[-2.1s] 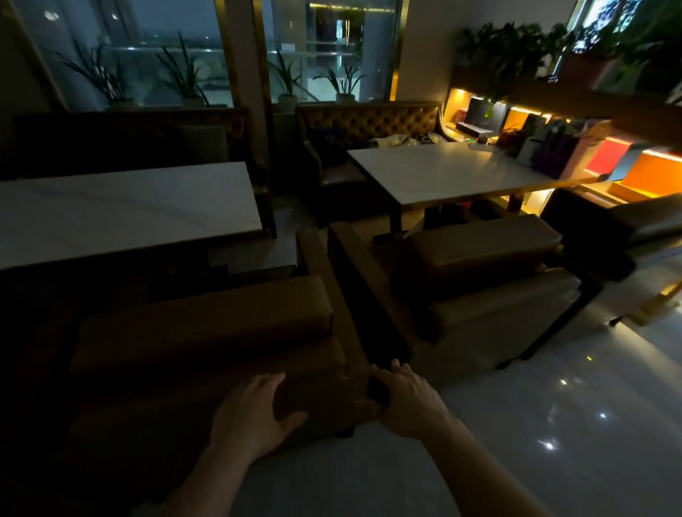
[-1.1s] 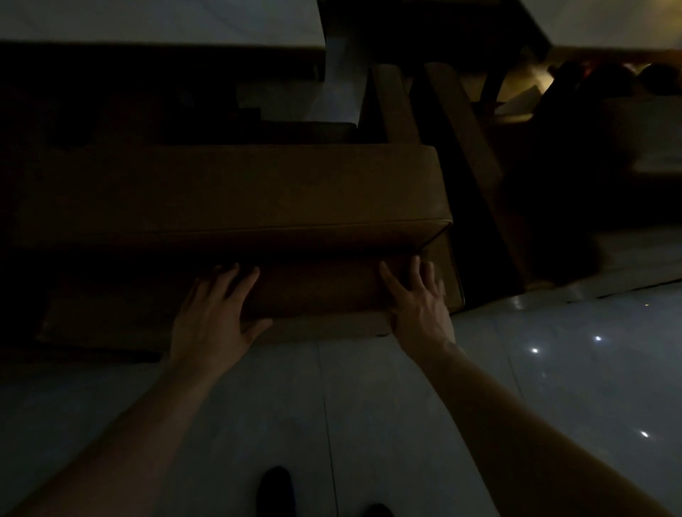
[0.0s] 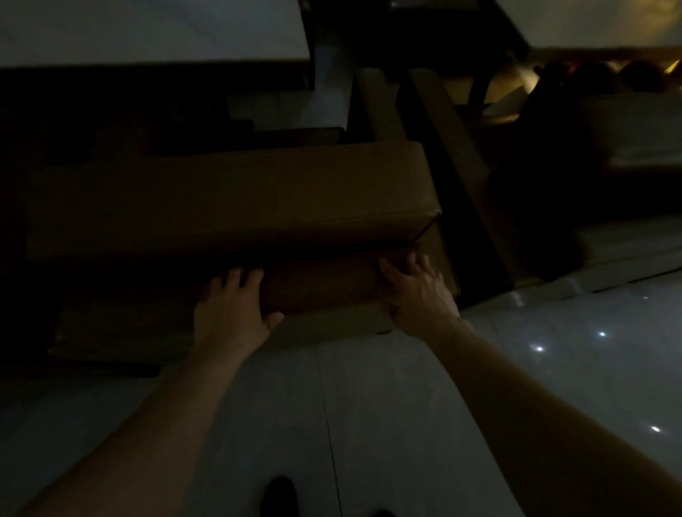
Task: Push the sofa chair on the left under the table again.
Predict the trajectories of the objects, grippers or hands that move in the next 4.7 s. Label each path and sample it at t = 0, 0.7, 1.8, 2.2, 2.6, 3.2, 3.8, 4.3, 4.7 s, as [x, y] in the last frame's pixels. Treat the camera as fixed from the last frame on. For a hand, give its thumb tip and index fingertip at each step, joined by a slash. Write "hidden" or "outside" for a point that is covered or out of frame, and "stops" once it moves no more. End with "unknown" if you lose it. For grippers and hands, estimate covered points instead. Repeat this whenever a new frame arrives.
brown leather sofa chair: [586, 181] [586, 181] [586, 181] [589, 189] [594, 185] [603, 193] [600, 177] [607, 178] [614, 177]
left hand: [283, 308]/[259, 267] [564, 356]/[518, 281] outside/[657, 199] [652, 258]/[625, 203] [624, 255]/[597, 210] [612, 265]/[587, 222] [601, 247]/[578, 205] [607, 259]/[583, 215] [611, 259]/[587, 215]
right hand: [377, 301]/[383, 251] [661, 365]/[670, 290] outside outside [681, 246]/[672, 206] [673, 262]/[669, 221] [661, 245]/[661, 203] [667, 252]/[664, 212] [671, 253]/[669, 211]

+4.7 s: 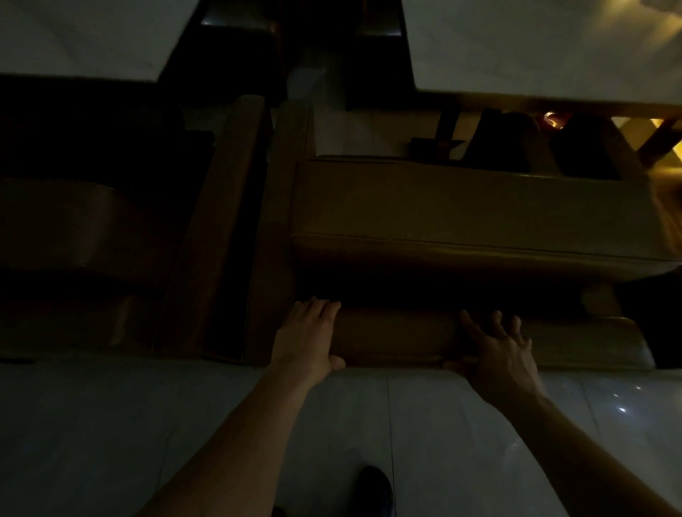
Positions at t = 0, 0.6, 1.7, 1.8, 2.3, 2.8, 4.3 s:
brown leather sofa chair: [458, 247] [454, 251] [455, 251] [456, 247] [431, 251] stops
left hand: [347, 354]/[338, 292] [364, 359]/[352, 291] [354, 351]/[351, 292] [354, 353]/[350, 292] [372, 383]/[353, 308] [669, 422]/[629, 305] outside
right hand: [443, 361]/[464, 306] [429, 360]/[442, 296] [429, 354]/[443, 295] [429, 355]/[442, 295] [446, 384]/[465, 322] outside outside

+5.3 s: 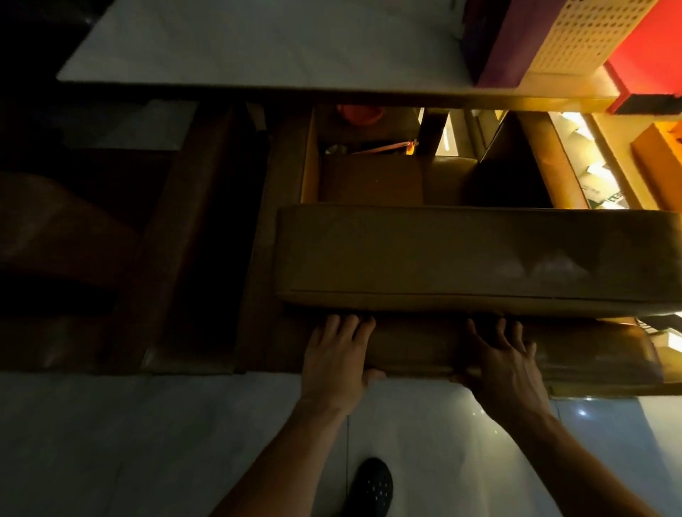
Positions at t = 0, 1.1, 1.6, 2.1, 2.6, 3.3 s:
brown leather sofa chair: [464, 272] [392, 312] [397, 275] [392, 277] [393, 274] [398, 279]
left hand: [389, 369]/[371, 316] [314, 423]/[303, 362] [318, 372]/[306, 318] [314, 375]/[301, 322] [314, 374]/[302, 320] [316, 375]/[307, 322]
right hand: [451, 375]/[471, 318] [391, 423]/[408, 365] [388, 383]/[405, 327] stops

